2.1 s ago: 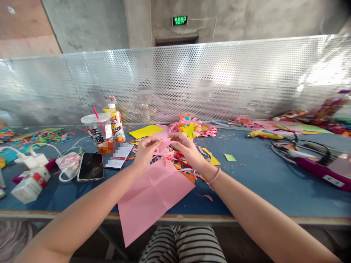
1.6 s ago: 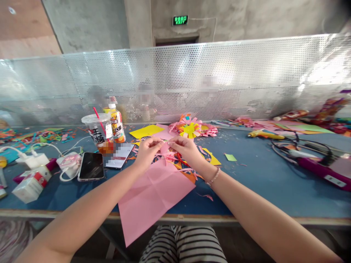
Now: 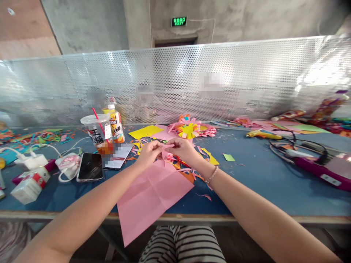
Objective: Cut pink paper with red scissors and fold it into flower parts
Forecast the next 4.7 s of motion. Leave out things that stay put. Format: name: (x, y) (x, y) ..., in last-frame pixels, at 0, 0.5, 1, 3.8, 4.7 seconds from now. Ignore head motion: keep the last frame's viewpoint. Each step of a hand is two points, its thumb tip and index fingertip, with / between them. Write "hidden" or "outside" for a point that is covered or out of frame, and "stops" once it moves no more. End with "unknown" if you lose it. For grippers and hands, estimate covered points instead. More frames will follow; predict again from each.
small pink paper piece: (167, 148) (166, 148) (161, 146) (158, 144) (165, 148)
left hand: (165, 147)/(164, 149) (164, 143)/(164, 148) (160, 142)/(159, 141) (158, 141)/(158, 138) (163, 147)/(164, 143)
right hand: (166, 149)/(165, 147) (172, 142)/(169, 144) (180, 152)/(181, 147) unknown

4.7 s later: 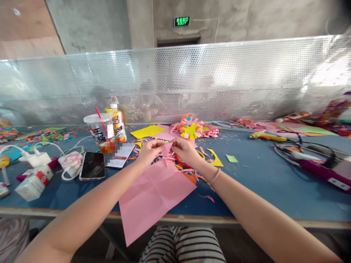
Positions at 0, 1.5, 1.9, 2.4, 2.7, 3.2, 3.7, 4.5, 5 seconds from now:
left hand: (165, 147)/(167, 143) (165, 146)/(166, 145) (165, 145)/(165, 143) (168, 148)/(167, 146) (169, 147)/(167, 146) (170, 148)/(169, 151) (165, 142)/(164, 145) (171, 149)/(170, 151) (168, 147)/(168, 148)
right hand: (172, 148)/(168, 147) (177, 148)/(167, 150) (174, 144)/(171, 141) (170, 146)/(173, 147) (171, 145)/(172, 146) (171, 146)/(171, 147) (172, 151)/(167, 147) (173, 142)/(173, 143) (174, 140)/(175, 140)

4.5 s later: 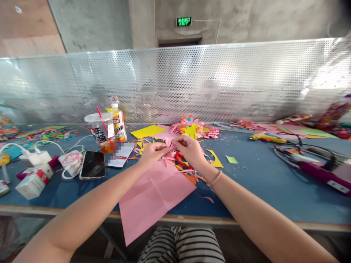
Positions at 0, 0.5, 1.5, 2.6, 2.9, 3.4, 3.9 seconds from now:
small pink paper piece: (169, 144) (169, 144) (171, 147) (159, 140) (160, 140) (151, 134) (153, 135)
red-handled scissors: (181, 160) (181, 160) (181, 160) (181, 160) (187, 159) (181, 146) (171, 151)
left hand: (171, 149)/(171, 151) (168, 147)/(168, 149) (171, 148)/(168, 154) (161, 139)/(160, 141) (161, 139)/(160, 142) (155, 135)/(154, 138) (157, 136)/(155, 140)
right hand: (173, 142)/(174, 143) (174, 141)/(175, 140) (173, 142)/(180, 150) (188, 159)/(189, 153) (190, 158)/(190, 153) (177, 147)/(175, 145) (170, 154)/(170, 154)

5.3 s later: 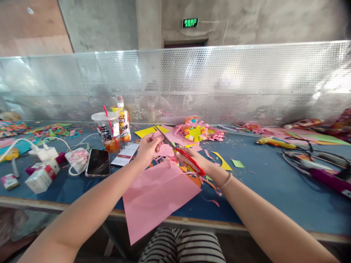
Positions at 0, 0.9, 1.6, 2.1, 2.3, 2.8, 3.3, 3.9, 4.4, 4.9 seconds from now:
small pink paper piece: (157, 136) (157, 134) (171, 147) (173, 149) (173, 149) (173, 150) (170, 149) (171, 148) stops
red-handled scissors: (179, 150) hidden (188, 165) stops
left hand: (162, 136)/(160, 141) (159, 134)/(159, 139) (171, 147)/(170, 150) (173, 148)/(171, 152) (173, 148)/(171, 152) (173, 148)/(170, 153) (171, 144)/(170, 150) (172, 147)/(169, 146) (169, 146)/(170, 146) (172, 148)/(170, 145)

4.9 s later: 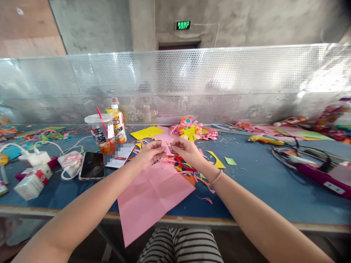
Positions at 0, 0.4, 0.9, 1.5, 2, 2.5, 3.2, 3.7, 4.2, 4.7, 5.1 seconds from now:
right hand: (172, 147)/(172, 147) (171, 147)/(172, 148) (172, 147)/(172, 149) (174, 150)/(171, 149) (171, 150)/(172, 150) (172, 151)/(171, 150) (172, 150)/(169, 149) (172, 149)/(169, 148) (173, 149)/(166, 148) (174, 151)/(164, 147) (173, 154)/(163, 150)

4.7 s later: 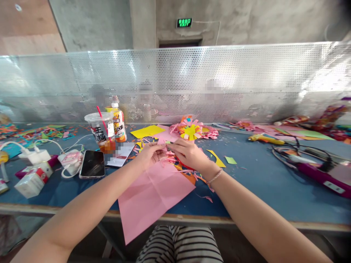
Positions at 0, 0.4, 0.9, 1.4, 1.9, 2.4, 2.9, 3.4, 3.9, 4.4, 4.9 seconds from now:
right hand: (175, 150)/(165, 146) (174, 152)/(164, 149) (174, 147)/(169, 150) (173, 148)/(169, 151) (172, 147)/(174, 153) (168, 147)/(171, 155) (174, 142)/(173, 152) (174, 148)/(169, 149) (171, 147)/(172, 146) stops

